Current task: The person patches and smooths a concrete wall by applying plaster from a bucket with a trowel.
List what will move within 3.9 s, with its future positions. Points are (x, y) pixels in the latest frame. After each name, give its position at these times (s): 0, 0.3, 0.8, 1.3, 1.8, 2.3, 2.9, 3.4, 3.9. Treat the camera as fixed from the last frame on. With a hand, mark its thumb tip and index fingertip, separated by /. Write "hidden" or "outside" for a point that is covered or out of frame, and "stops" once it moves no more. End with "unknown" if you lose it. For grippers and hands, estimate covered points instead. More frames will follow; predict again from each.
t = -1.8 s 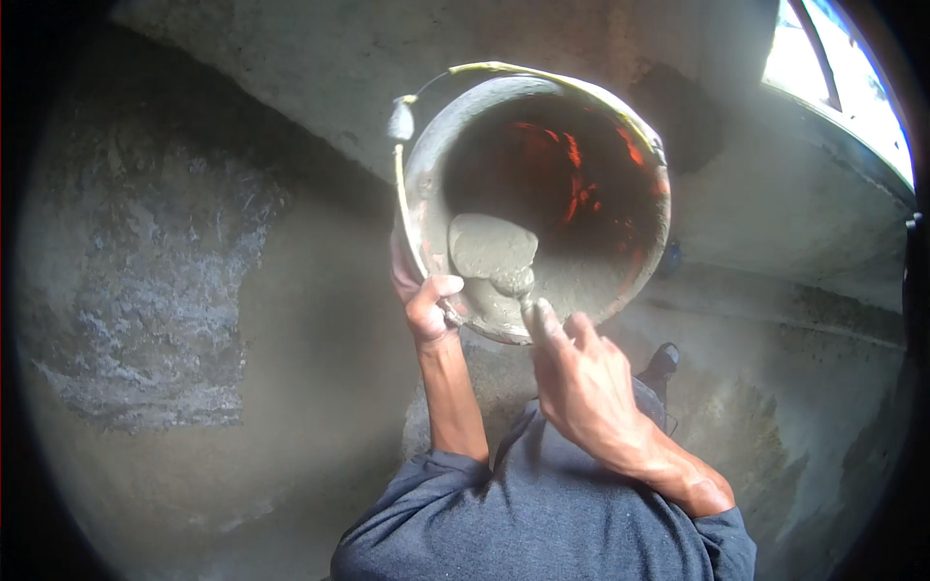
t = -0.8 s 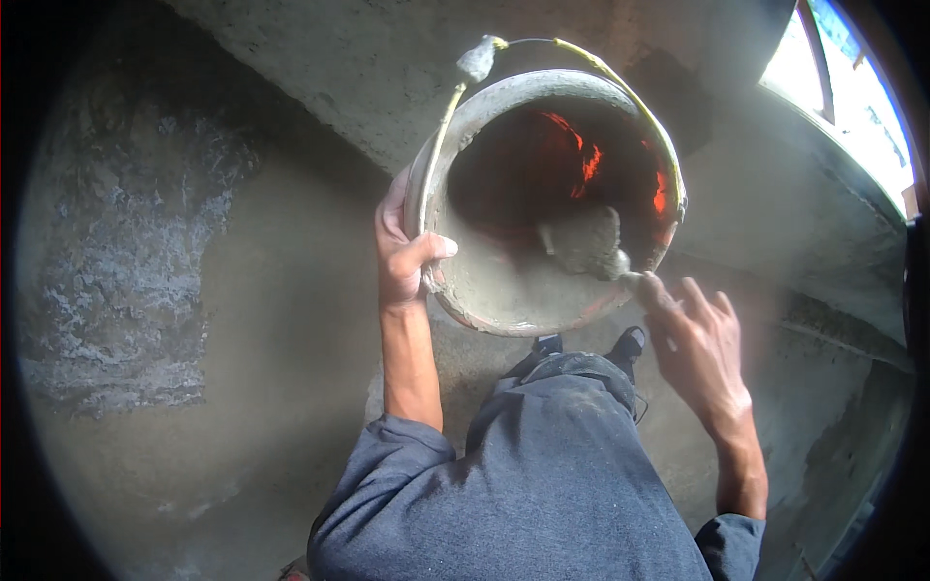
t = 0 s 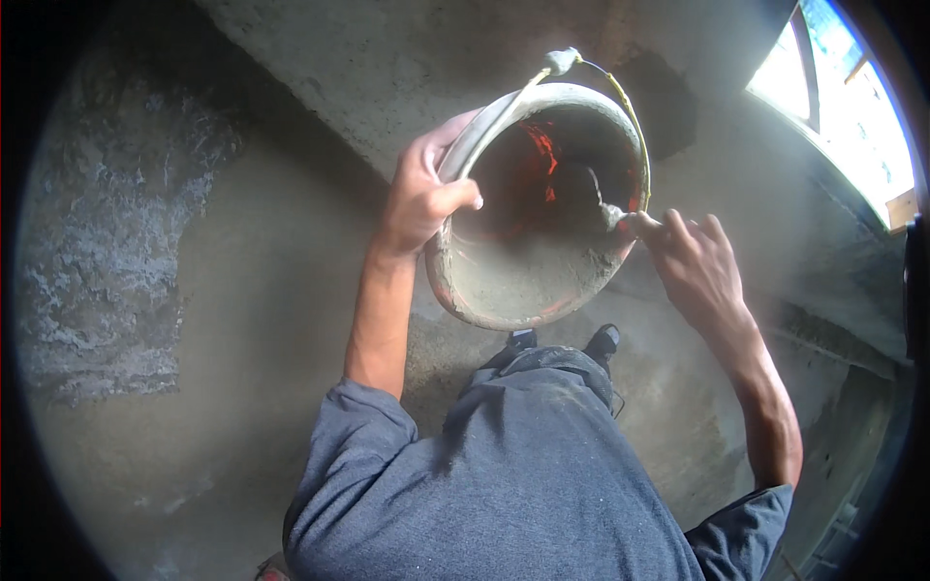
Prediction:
plaster-coated bucket: (536, 205) (539, 208) (532, 218) (510, 246) (537, 260) (530, 272) (537, 295) (528, 289) (544, 234)
pointed plastering trowel: (604, 211) (573, 228) (517, 236) (609, 238) (572, 282) (568, 273) (573, 285) (529, 330) (539, 292)
left hand: (476, 194)/(493, 111) (495, 181)/(529, 115) (497, 182)/(535, 122) (496, 180)/(544, 134) (538, 177)/(589, 156) (560, 181)/(596, 181) (574, 215)/(616, 208) (550, 210)/(601, 194) (465, 225)/(505, 147)
right hand: (664, 251)/(647, 218) (624, 251)/(609, 228) (570, 278)/(559, 251) (672, 262)/(648, 238) (639, 304)/(614, 284) (622, 285)/(602, 274) (630, 322)/(610, 292) (591, 379)/(581, 344) (581, 355)/(579, 322)

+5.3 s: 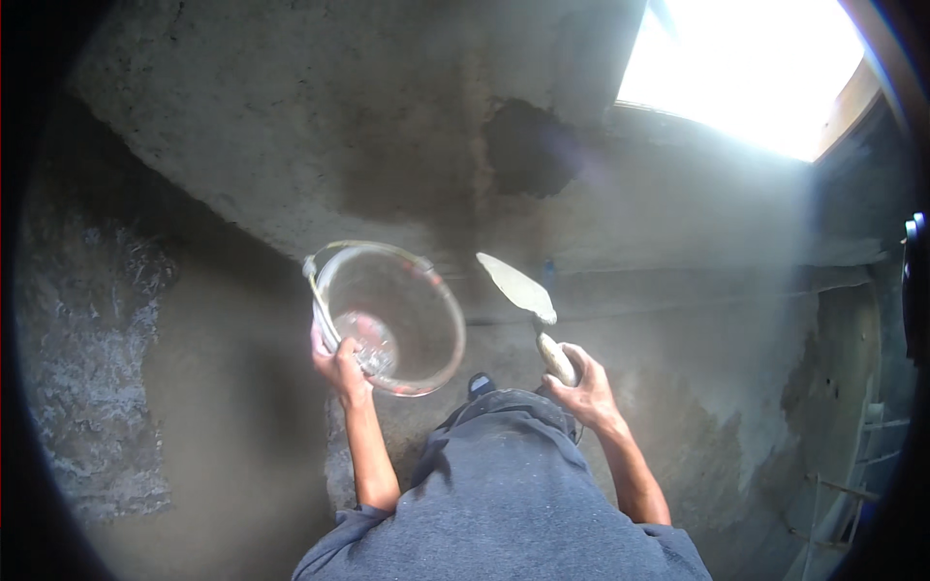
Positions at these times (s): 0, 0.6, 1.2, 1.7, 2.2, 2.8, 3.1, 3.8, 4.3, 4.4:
plaster-coated bucket: (388, 320) (366, 322) (375, 350) (377, 343) (382, 341) (385, 351) (383, 346) (385, 352) stops
pointed plastering trowel: (536, 311) (543, 227) (514, 164) (524, 182) (522, 161) (518, 159) (532, 174) (552, 165) (601, 160) (585, 162)
left hand: (352, 344)/(325, 306) (338, 357)/(306, 340) (354, 383)/(315, 379) (356, 385)/(318, 381) (361, 383)/(324, 379) (364, 387)/(329, 384) stops
right hand: (547, 377)/(560, 347) (564, 258)/(566, 245) (538, 176)/(532, 167) (543, 189)/(542, 184) (538, 170)/(534, 161) (536, 169)/(529, 160) (557, 188)/(553, 179) (576, 180)/(574, 168) (621, 169)/(622, 165) (611, 172)/(613, 166)

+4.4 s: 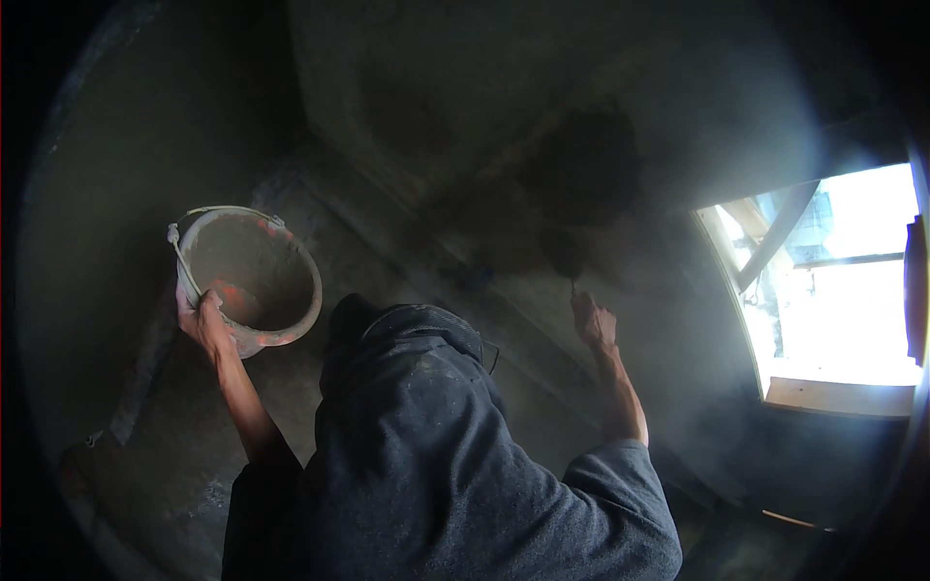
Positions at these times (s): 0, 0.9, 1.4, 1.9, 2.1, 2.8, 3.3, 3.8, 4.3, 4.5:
plaster-coated bucket: (248, 279) (245, 274) (248, 273) (247, 276) (254, 267) (252, 267) (249, 264) (237, 263) (230, 266) (227, 268)
pointed plastering trowel: (570, 270) (591, 222) (545, 236) (588, 196) (534, 241) (538, 221) (598, 183) (539, 171) (511, 176) (519, 189)
left hand: (208, 294)/(189, 267) (208, 286)/(191, 254) (208, 289)/(191, 258) (209, 287)/(191, 257) (210, 284)/(193, 254) (207, 278)/(184, 247) (202, 285)/(184, 243) (188, 280)/(172, 239) (178, 291)/(160, 246) (177, 288)/(159, 239)
right hand: (577, 301)/(584, 297) (571, 252)/(580, 249) (545, 254)/(552, 253) (572, 226)/(582, 228) (535, 257)/(546, 256) (541, 240)/(549, 237) (585, 208)/(591, 211) (512, 202)/(519, 204) (492, 185)/(485, 188) (496, 207)/(492, 213)

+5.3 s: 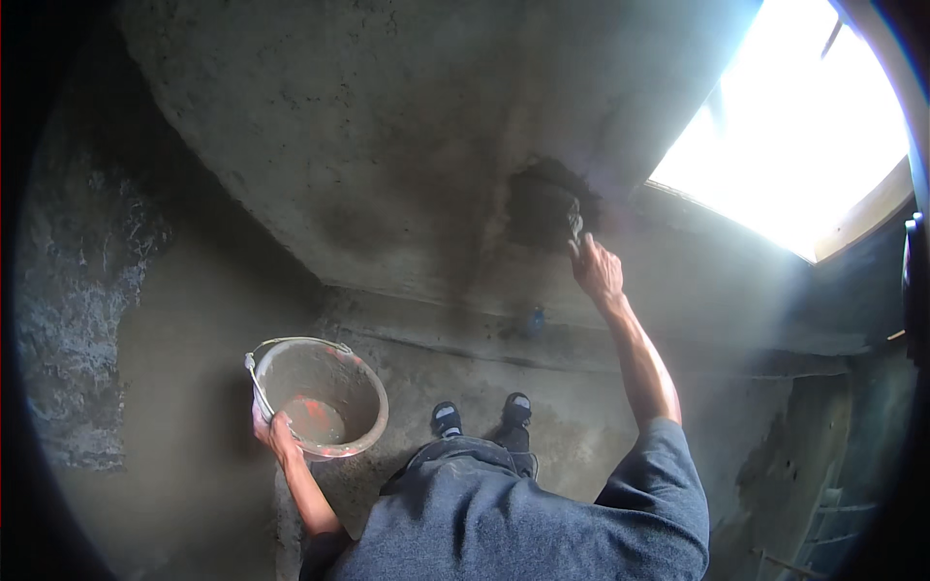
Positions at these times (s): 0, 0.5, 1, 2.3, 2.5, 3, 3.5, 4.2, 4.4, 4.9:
pointed plastering trowel: (568, 215) (542, 230) (547, 194) (547, 191) (552, 178) (547, 199) (557, 208) (553, 202) (577, 172) (574, 199)
left hand: (281, 418)/(260, 390) (287, 420)/(265, 395) (290, 419)/(269, 399) (295, 416)/(276, 400) (295, 418)/(276, 402) (293, 421)/(274, 404) (290, 420)/(272, 403) (290, 423)/(270, 401) stops
right hand: (570, 248)/(584, 248) (549, 253)/(563, 250) (551, 213)/(565, 209) (553, 210)/(566, 205) (558, 200)/(571, 196) (561, 221)/(571, 215) (565, 225)/(575, 220) (565, 225)/(576, 220) (580, 199)/(593, 195) (587, 221)/(597, 210)

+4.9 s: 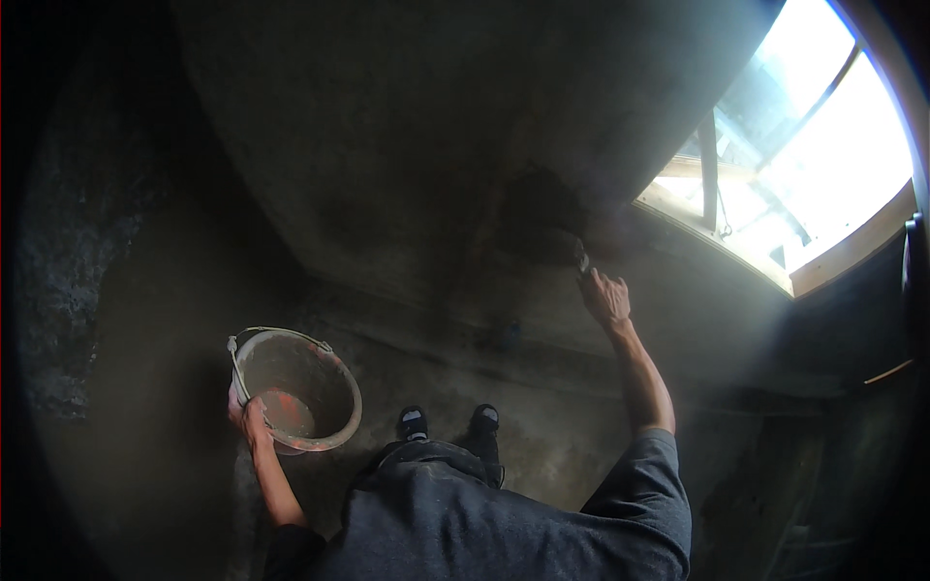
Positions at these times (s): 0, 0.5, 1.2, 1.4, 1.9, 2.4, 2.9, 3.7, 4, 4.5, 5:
pointed plastering trowel: (575, 256) (560, 277) (522, 230) (493, 239) (477, 263) (453, 236) (473, 263) (453, 273) (445, 306) (420, 311) (413, 301)
right hand: (582, 280)/(594, 272) (566, 295)/(575, 288) (501, 262)/(506, 261) (470, 264)/(469, 267) (460, 277)/(455, 279) (437, 259)/(428, 258) (454, 280)/(436, 283) (450, 291)/(436, 287) (441, 307)/(424, 304) (425, 315)/(407, 320) (417, 309)/(391, 315)

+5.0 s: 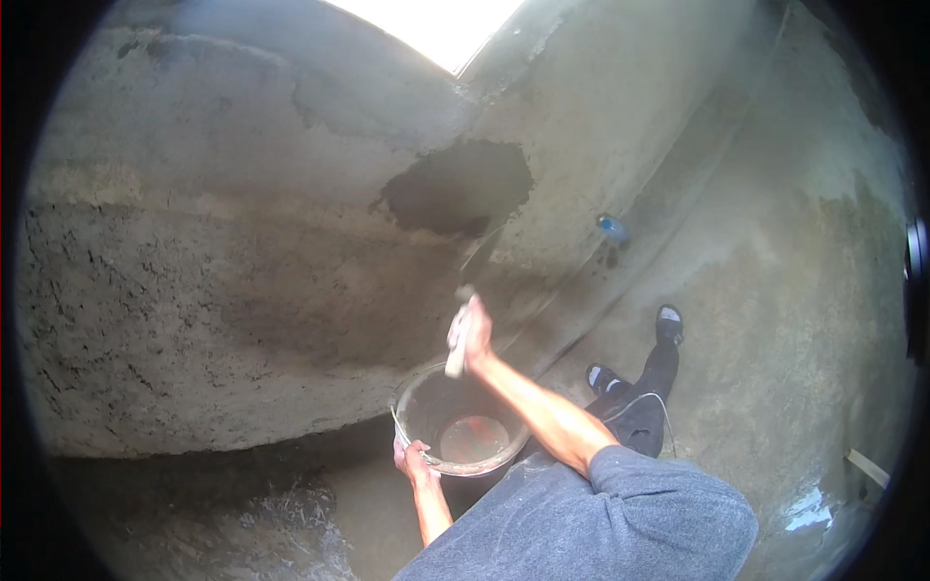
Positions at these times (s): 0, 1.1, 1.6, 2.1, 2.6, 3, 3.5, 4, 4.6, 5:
plaster-coated bucket: (462, 417) (483, 410) (481, 399) (486, 401) (485, 399) (484, 395) (481, 386) stops
pointed plastering trowel: (469, 285) (231, 260) (532, 313) (590, 284) (617, 216) (626, 178) (560, 154) (381, 186) (362, 178) (334, 177)
left hand: (424, 447)/(405, 425) (453, 455)/(428, 447) (467, 442)/(438, 433) (471, 428)/(447, 417) (475, 429)/(454, 423) (471, 430)/(450, 429) (475, 427)/(455, 434) (482, 425)/(461, 434) stops
right hand: (477, 288)/(464, 308) (247, 277)/(252, 301) (547, 332)/(559, 315) (585, 284)/(588, 290) (607, 205)/(608, 210) (612, 167)/(612, 170) (552, 144)/(554, 160) (413, 178)/(403, 180) (383, 162)/(376, 165) (345, 162)/(345, 168)

